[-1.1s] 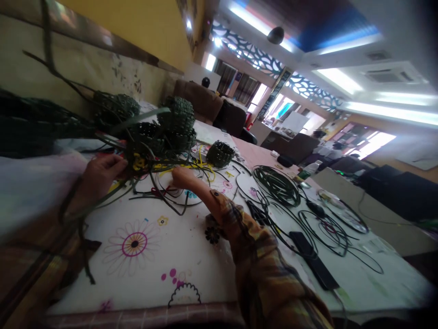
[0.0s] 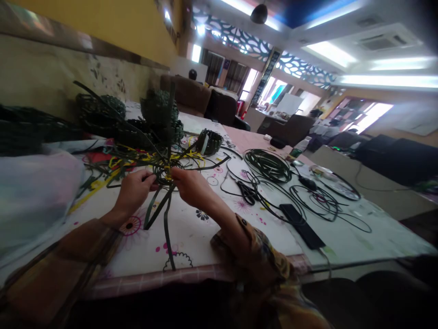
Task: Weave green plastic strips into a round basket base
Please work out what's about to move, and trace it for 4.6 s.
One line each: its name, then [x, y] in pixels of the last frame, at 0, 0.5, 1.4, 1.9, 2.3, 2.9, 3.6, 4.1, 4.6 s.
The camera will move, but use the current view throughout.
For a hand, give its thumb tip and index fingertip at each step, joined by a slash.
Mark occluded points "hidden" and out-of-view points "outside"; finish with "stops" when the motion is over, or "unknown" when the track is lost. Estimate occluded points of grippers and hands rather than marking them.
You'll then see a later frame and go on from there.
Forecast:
green woven basket base with long spokes: [166, 171] [170, 175] [168, 173] [165, 173] [163, 172] [164, 172] [165, 174] [165, 174] [133, 152]
left hand: [156, 176]/[157, 179] [161, 179]/[159, 182] [159, 178]/[156, 183] [153, 176]/[152, 180] [152, 176]/[151, 180] [153, 176]/[151, 180] [152, 177]/[152, 181] [154, 178]/[154, 182] [119, 159]/[118, 160]
right hand: [177, 183]/[171, 186] [171, 195]/[176, 200] [164, 186]/[170, 192] [167, 187]/[171, 190] [167, 195]/[170, 200] [161, 187]/[171, 195] [172, 187]/[173, 194] [174, 182]/[176, 188] [216, 156]/[219, 161]

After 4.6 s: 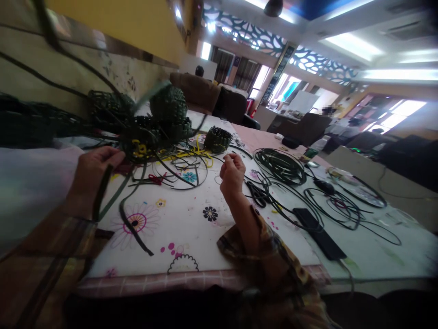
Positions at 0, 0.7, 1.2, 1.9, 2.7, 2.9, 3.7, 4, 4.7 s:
green woven basket base with long spokes: [140, 147] [147, 145] [152, 143] [184, 168] [187, 170] [187, 171] [189, 171] [189, 172] [193, 179]
right hand: [225, 154]/[228, 159] [227, 147]/[227, 153] [230, 157]/[232, 162] [185, 175]/[185, 180] [187, 179]/[190, 187] [186, 182]/[187, 188] [182, 181]/[181, 186] [182, 183]/[181, 186] [185, 185]/[179, 187]

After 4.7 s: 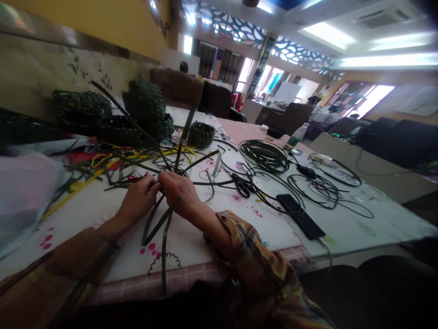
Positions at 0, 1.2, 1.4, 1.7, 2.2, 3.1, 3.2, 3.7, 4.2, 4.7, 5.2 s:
green woven basket base with long spokes: [172, 176] [170, 176] [171, 179] [173, 179] [171, 179] [173, 181] [173, 182] [172, 191] [180, 196] [176, 190] [176, 189]
left hand: [160, 184]/[156, 190] [161, 182]/[154, 190] [162, 183]/[156, 190] [166, 185]/[162, 187] [168, 186]/[161, 188] [164, 189]/[160, 192] [163, 190]/[161, 192] [165, 196]/[163, 198] [173, 199]/[172, 200] [170, 192]/[164, 198] [166, 190]/[161, 196]
right hand: [164, 184]/[159, 186] [156, 188]/[161, 196] [162, 185]/[164, 192] [167, 180]/[170, 187] [165, 181]/[167, 188] [164, 190]/[162, 196] [161, 188]/[159, 193] [167, 193]/[160, 192] [169, 191]/[166, 186] [172, 181]/[172, 187] [169, 189]/[171, 197]

